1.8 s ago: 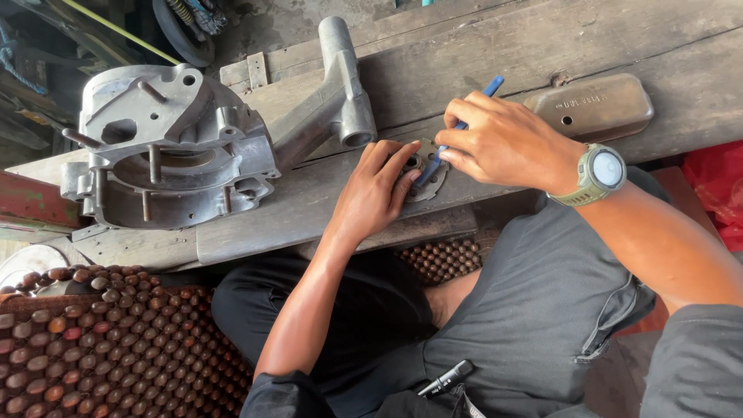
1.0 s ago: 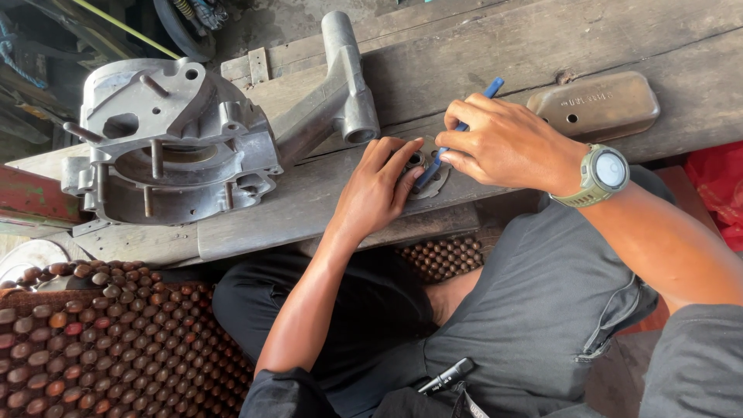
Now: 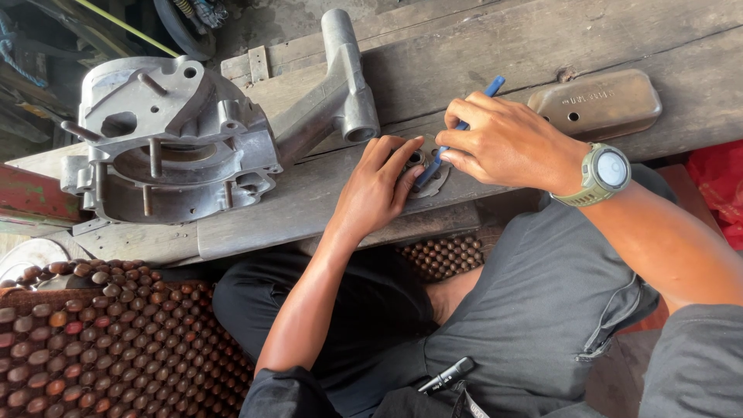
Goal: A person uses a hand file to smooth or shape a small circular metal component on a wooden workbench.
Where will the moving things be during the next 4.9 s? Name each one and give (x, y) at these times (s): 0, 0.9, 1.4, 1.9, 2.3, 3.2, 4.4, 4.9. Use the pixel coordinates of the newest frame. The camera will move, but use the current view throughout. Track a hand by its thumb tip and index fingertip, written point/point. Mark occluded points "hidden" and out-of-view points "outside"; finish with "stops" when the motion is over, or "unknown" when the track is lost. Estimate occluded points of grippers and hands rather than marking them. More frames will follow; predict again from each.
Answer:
blue hand file: (459, 132) (460, 130) (461, 128) (461, 129) (465, 132) (468, 128) (462, 133) (470, 120)

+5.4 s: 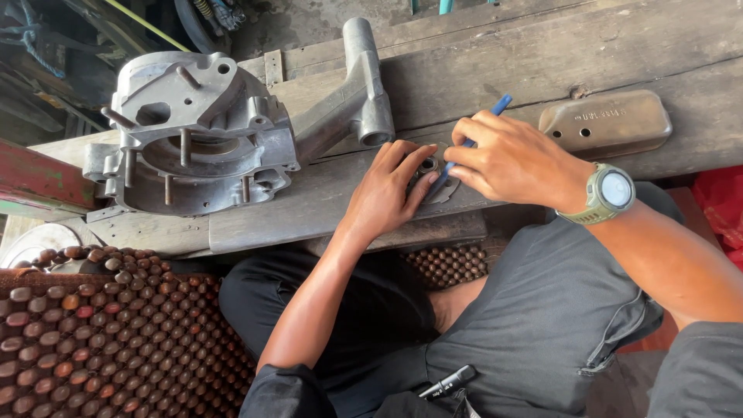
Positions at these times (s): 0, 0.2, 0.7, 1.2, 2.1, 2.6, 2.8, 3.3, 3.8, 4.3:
blue hand file: (467, 147) (483, 131) (471, 142) (473, 144) (490, 127) (479, 140) (490, 131) (480, 141) (496, 115) (491, 121)
right hand: (455, 171)/(457, 160) (469, 155)/(471, 143) (459, 168)/(461, 156) (461, 168)/(464, 156) (472, 152)/(477, 141) (463, 170)/(470, 157) (473, 154)/(482, 143) (464, 169)/(472, 158) (479, 134)/(488, 127) (476, 141)/(483, 133)

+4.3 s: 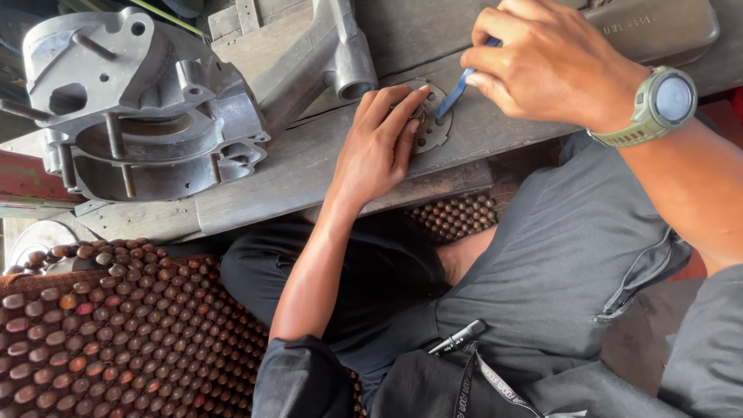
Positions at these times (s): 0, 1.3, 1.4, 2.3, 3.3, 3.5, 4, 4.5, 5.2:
blue hand file: (488, 49) (477, 63) (480, 62) (474, 67) (472, 68) (480, 58) (500, 29) (478, 56) (474, 71)
right hand: (472, 77)/(479, 66) (458, 96)/(463, 86) (459, 94)/(463, 81) (458, 97)/(465, 86) (459, 107)/(464, 95) (463, 90)/(469, 78) (484, 56)/(478, 36) (464, 81)/(468, 72) (456, 99)/(469, 89)

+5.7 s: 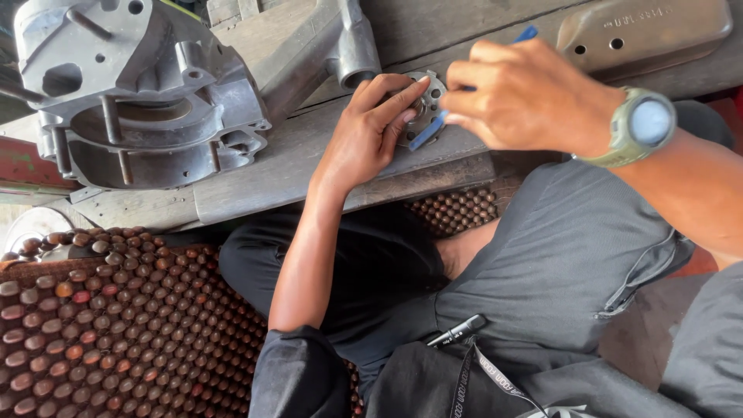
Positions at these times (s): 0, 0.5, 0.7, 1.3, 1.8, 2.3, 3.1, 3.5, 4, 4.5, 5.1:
blue hand file: (472, 89) (468, 85) (493, 53) (473, 77) (487, 58) (487, 82) (486, 75) (491, 71) (479, 89) (481, 84) (472, 90)
left hand: (411, 109)/(427, 80) (410, 109)/(425, 83) (415, 114)/(420, 89) stops
right hand: (444, 116)/(465, 107) (441, 114)/(465, 102) (473, 79)/(487, 73) (450, 108)/(469, 98) (466, 87)/(489, 79) (456, 104)/(483, 104) (453, 102)/(481, 98) (460, 95)/(480, 92) (445, 116)/(448, 109) (447, 106)/(453, 106) (442, 113)/(447, 114)

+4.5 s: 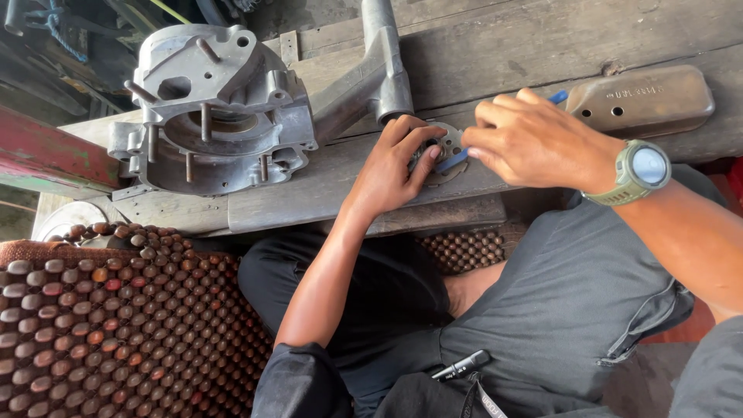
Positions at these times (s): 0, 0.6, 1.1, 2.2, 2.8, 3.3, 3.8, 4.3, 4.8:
blue hand file: (502, 132) (493, 137) (502, 129) (505, 123) (489, 136) (494, 129) (501, 125) (486, 137) (491, 134)

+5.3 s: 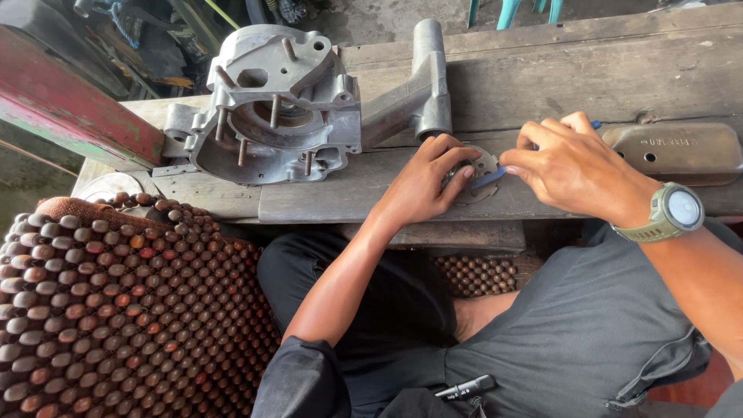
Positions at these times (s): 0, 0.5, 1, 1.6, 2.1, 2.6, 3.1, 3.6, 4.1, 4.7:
blue hand file: (536, 154) (522, 164) (518, 168) (530, 159) (519, 168) (521, 167) (534, 158) (526, 163) (521, 169) (534, 159)
right hand: (513, 169)/(509, 167) (499, 176)/(499, 176) (495, 182)/(495, 180) (507, 173)/(503, 169) (494, 184)/(492, 179) (497, 181)/(501, 177) (509, 172)/(504, 168) (502, 178)/(503, 178) (499, 184)/(497, 181) (510, 172)/(506, 169)

